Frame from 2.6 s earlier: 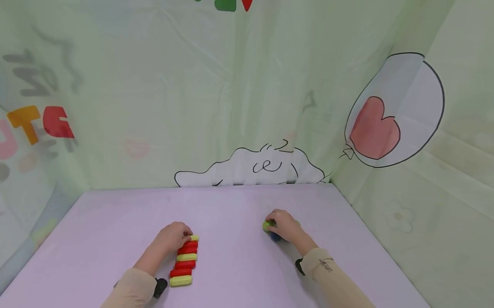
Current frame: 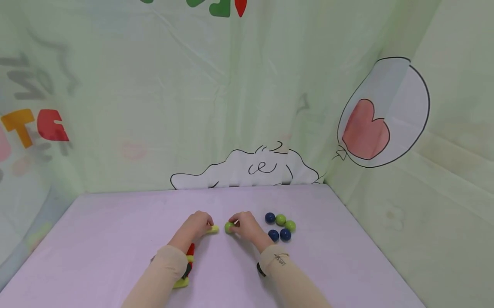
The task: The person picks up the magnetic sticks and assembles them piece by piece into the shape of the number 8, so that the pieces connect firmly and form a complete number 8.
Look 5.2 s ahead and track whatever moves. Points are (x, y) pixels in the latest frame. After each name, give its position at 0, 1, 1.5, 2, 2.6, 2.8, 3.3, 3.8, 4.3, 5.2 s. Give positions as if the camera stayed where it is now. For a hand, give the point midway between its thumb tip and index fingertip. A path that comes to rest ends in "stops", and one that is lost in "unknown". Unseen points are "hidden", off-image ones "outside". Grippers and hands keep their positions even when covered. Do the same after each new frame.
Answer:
yellow magnetic stick: (213, 229) (216, 228) (216, 229) (216, 228) (217, 229) (217, 228) (216, 231) (209, 234) (208, 237) (209, 242)
green magnetic ball: (229, 228) (227, 228) (227, 228) (228, 228) (228, 228) (227, 228) (224, 228) (215, 227) stops
right hand: (240, 227) (238, 227) (238, 228) (239, 228) (238, 228) (238, 228) (236, 227) (239, 226) (250, 224) (273, 224)

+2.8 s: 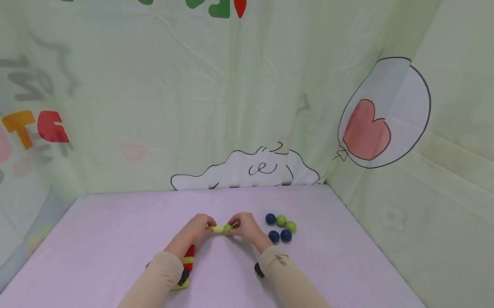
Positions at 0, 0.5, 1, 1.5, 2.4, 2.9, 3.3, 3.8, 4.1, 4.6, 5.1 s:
yellow magnetic stick: (217, 229) (216, 232) (209, 235) (208, 238) (209, 243) stops
green magnetic ball: (228, 229) (224, 229) (215, 228) (214, 228) (215, 230) (212, 230) stops
blue magnetic ball: (274, 236) (274, 236) (274, 236) (274, 236) (274, 236) (274, 236) (274, 236) (274, 236) (268, 239) (264, 241) (253, 246)
right hand: (238, 229) (237, 228) (239, 227) (251, 226) (273, 225) (276, 228) (281, 230) (282, 234) (280, 238) (275, 240) (265, 245)

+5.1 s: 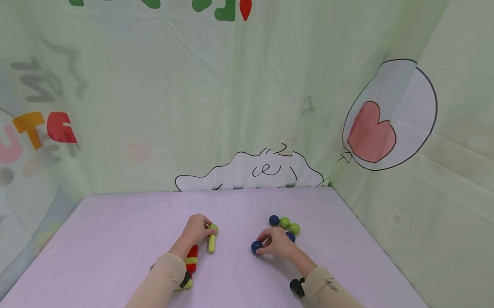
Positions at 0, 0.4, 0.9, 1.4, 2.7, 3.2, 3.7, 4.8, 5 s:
yellow magnetic stick: (211, 244) (212, 244) (213, 243) (213, 243) (213, 241) (214, 241) (217, 240) (225, 233) (226, 232)
blue magnetic ball: (256, 247) (247, 251) (233, 254) (222, 256) (215, 256) (216, 256) (226, 251) (239, 233) (240, 230)
right hand: (268, 246) (259, 250) (244, 253) (234, 255) (228, 255) (230, 254) (238, 250) (251, 230) (253, 228)

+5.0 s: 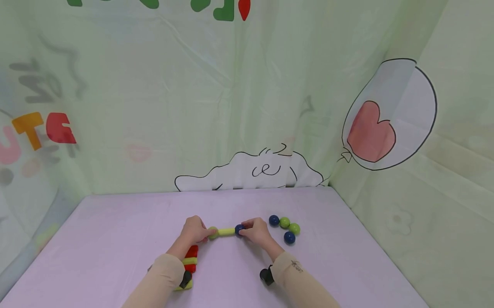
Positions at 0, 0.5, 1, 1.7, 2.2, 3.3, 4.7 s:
red magnetic stick: (194, 248) (194, 248) (194, 248) (194, 248) (192, 248) (199, 243) (214, 243)
left hand: (223, 233) (225, 231) (217, 231) (201, 246) (200, 248) (212, 241) (224, 239)

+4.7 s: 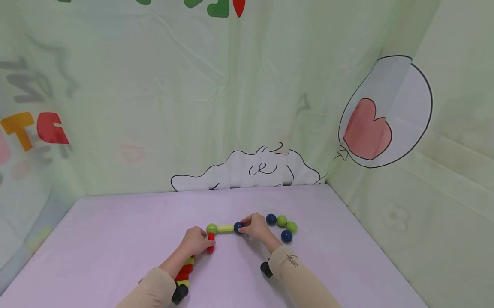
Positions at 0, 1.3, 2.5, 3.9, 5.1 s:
blue magnetic ball: (286, 235) (286, 235) (286, 235) (289, 237) (262, 250)
left hand: (221, 238) (223, 233) (223, 228) stops
right hand: (252, 226) (252, 227) (264, 224) (297, 232) (273, 247)

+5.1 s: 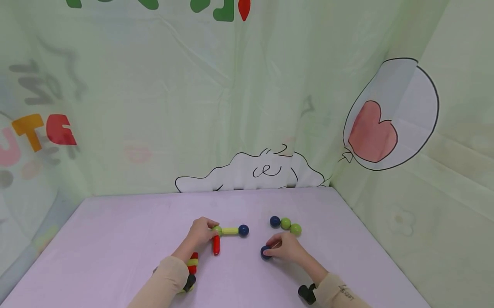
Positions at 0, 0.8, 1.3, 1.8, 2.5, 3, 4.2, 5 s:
blue magnetic ball: (266, 252) (237, 259) (224, 261) (219, 259) stops
right hand: (277, 249) (249, 256) (235, 257) (230, 256) (231, 254) (239, 243) (255, 226) (255, 227)

